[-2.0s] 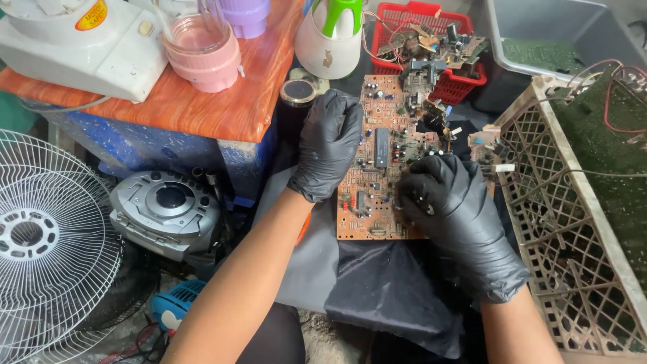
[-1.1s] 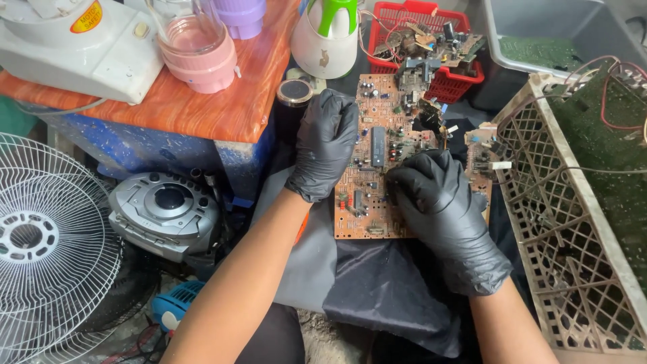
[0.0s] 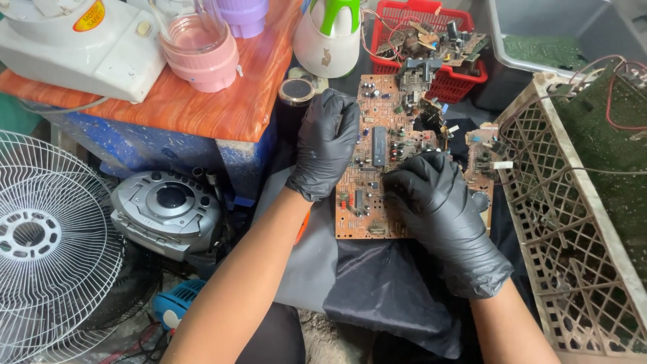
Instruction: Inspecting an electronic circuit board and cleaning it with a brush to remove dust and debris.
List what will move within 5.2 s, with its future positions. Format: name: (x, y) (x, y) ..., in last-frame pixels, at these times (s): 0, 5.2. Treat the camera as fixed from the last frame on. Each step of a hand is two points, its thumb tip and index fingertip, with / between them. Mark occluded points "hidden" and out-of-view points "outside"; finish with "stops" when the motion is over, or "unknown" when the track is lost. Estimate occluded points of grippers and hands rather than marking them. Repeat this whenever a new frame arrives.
right hand: (393, 198)/(392, 185) (431, 185)/(413, 158)

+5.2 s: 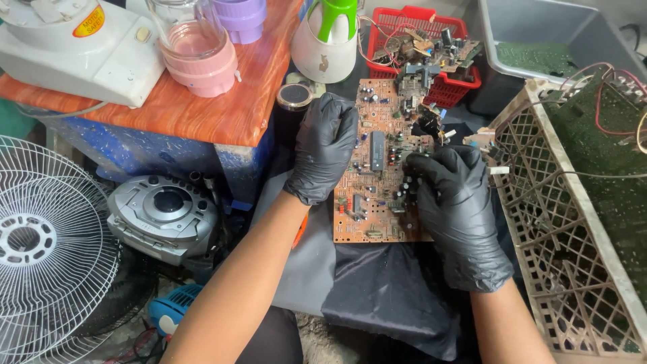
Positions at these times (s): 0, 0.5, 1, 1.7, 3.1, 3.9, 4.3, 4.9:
right hand: (427, 188)/(410, 162) (425, 184)/(409, 163) (383, 194)/(361, 162) (366, 191)/(356, 171) (361, 172)/(347, 142) (365, 180)/(351, 147) (363, 176)/(350, 146) (384, 181)/(371, 144)

